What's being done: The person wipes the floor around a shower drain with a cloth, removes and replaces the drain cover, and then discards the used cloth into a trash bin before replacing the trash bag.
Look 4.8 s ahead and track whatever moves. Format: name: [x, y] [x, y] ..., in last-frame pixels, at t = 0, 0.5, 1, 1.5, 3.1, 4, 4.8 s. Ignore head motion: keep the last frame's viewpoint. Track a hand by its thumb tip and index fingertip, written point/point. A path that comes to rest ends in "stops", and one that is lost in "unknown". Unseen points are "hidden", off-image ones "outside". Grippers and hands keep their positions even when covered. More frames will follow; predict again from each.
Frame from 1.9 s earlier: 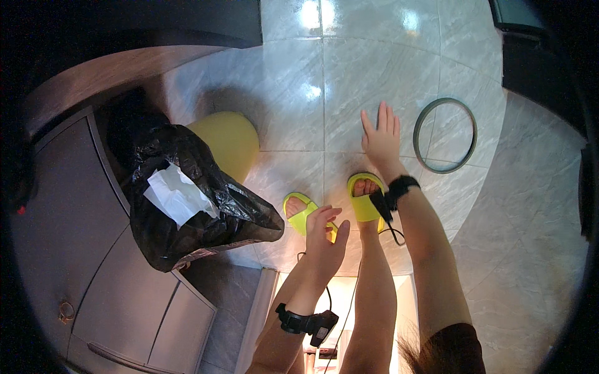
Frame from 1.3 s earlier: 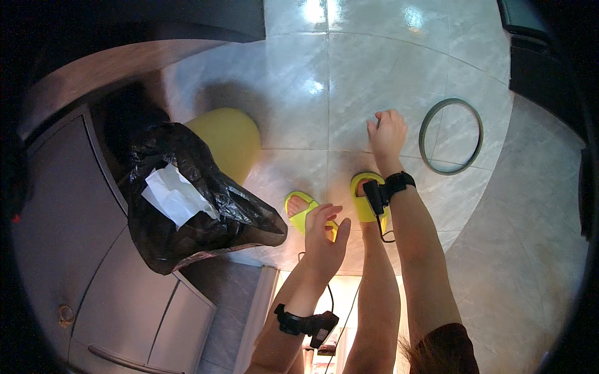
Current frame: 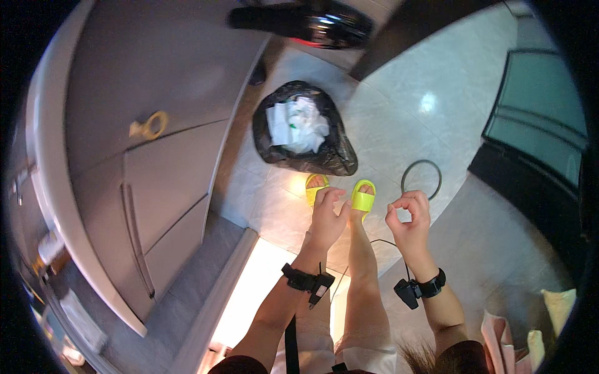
filled black trash bag: [301, 129] [301, 129] [301, 129] [301, 129] [331, 141] [364, 159] [339, 181]
left hand: [348, 203]/[343, 192] [299, 204]/[291, 197] [299, 207]/[291, 201] [304, 207]/[296, 202] [240, 143]/[242, 142] [254, 156]/[259, 148] [390, 221]/[393, 211]
right hand: [390, 209]/[397, 206] [303, 159]/[308, 155] [314, 135]/[318, 131] [334, 140]/[329, 127] [445, 146]/[438, 143] [490, 175]/[489, 178] [401, 209]/[398, 208]

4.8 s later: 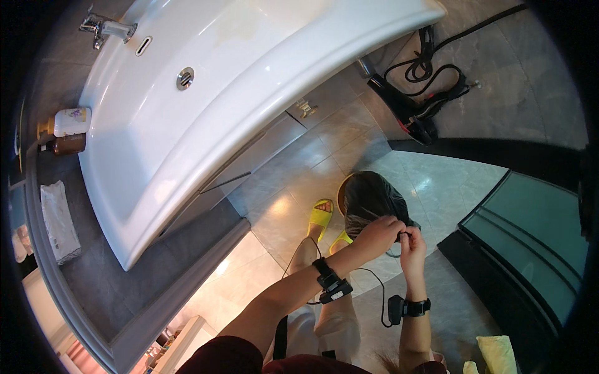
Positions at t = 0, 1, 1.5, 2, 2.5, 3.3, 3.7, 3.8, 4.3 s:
filled black trash bag: [374, 201] [427, 336] [408, 365] outside outside outside outside outside outside
left hand: [397, 236]/[401, 230] [447, 327]/[450, 318] [451, 366]/[446, 360] outside outside outside outside outside outside
right hand: [403, 233]/[401, 232] outside/[428, 373] outside outside outside outside outside outside outside

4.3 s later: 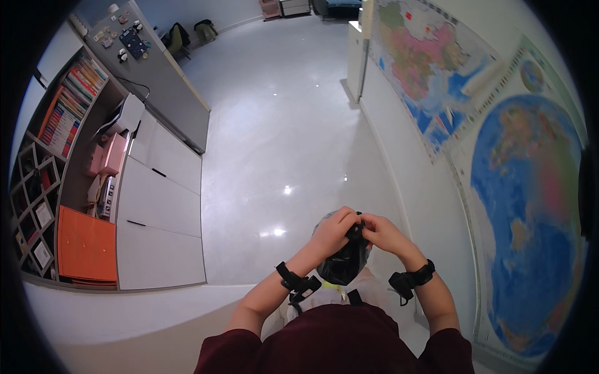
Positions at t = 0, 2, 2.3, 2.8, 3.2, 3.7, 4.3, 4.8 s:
filled black trash bag: [343, 255] [213, 21] [204, 21] [188, 24] [170, 34] [151, 41] [132, 57] [120, 67]
left hand: [346, 230]/[356, 220] [222, 26]/[221, 26] [211, 25]/[209, 25] [189, 31]/[190, 29] [173, 39]/[175, 39] [155, 47]/[155, 47] [134, 61]/[133, 61] [121, 72]/[121, 72]
right hand: [362, 231]/[354, 222] [220, 22]/[220, 25] [210, 22]/[210, 23] [192, 26]/[193, 27] [174, 33]/[175, 33] [156, 42]/[153, 43] [136, 61]/[135, 63] [124, 70]/[123, 70]

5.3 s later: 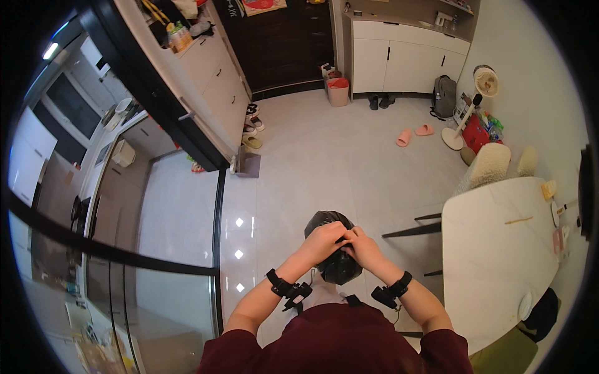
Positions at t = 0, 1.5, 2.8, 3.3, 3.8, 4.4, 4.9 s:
filled black trash bag: [335, 252] [335, 52] [328, 62] hidden hidden hidden hidden
left hand: [348, 244]/[347, 240] [317, 58]/[316, 56] [291, 72]/[284, 74] [255, 126]/[247, 133] [183, 171]/[179, 177] [130, 189]/[130, 190] [118, 167]/[119, 167]
right hand: [344, 252]/[346, 239] [343, 57]/[346, 56] [311, 79]/[309, 79] [250, 107]/[242, 107] [177, 137]/[171, 137] [145, 146]/[144, 141] [141, 136]/[142, 131]

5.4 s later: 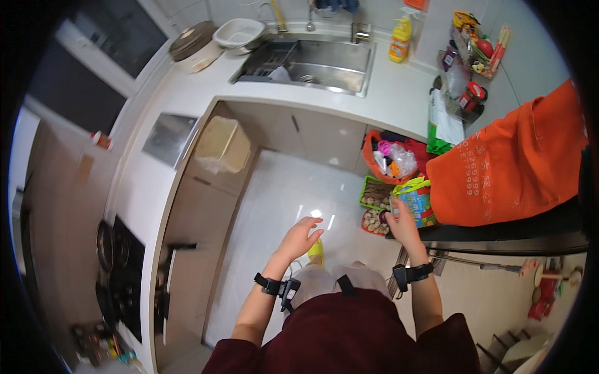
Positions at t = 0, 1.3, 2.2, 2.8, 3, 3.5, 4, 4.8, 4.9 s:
roll of black trash bags: hidden [375, 139] [387, 143] [348, 124] [330, 117] [275, 122] [266, 134] [308, 116] [309, 115]
empty black trash bag: hidden hidden hidden [374, 130] [377, 121] [357, 121] [312, 126] [324, 130] [325, 130]
left hand: [322, 234]/[321, 223] [356, 158]/[359, 153] [373, 142]/[372, 136] [360, 115]/[362, 120] [339, 108]/[346, 116] [281, 115]/[285, 118] [267, 124]/[278, 127] [314, 116]/[315, 117] [315, 116]/[317, 117]
right hand: [388, 215]/[394, 202] [377, 144]/[380, 139] [395, 153]/[396, 153] [391, 140]/[392, 129] [410, 126]/[407, 123] [448, 125]/[444, 125] [292, 128]/[302, 112] [320, 123]/[324, 130] [322, 124]/[326, 131]

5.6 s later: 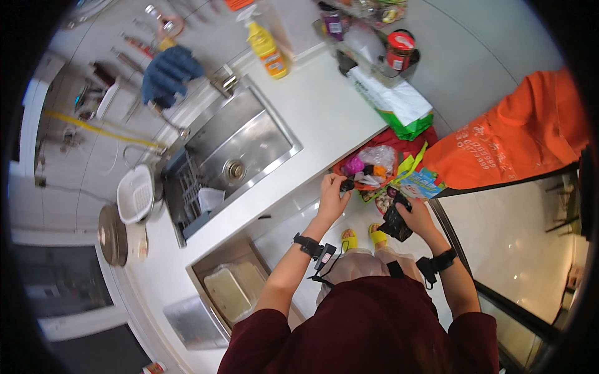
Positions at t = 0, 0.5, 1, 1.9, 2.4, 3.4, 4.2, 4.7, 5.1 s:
empty black trash bag: [396, 219] [419, 225] [452, 227] [548, 231] [574, 211] hidden hidden hidden hidden
left hand: [348, 191]/[344, 177] [349, 165]/[348, 163] [455, 214]/[454, 209] [564, 186]/[561, 183] [581, 168]/[579, 168] unknown
right hand: [398, 206]/[401, 199] [423, 216]/[426, 221] [459, 218]/[456, 218] [525, 277]/[527, 276] [560, 259]/[559, 258] unknown

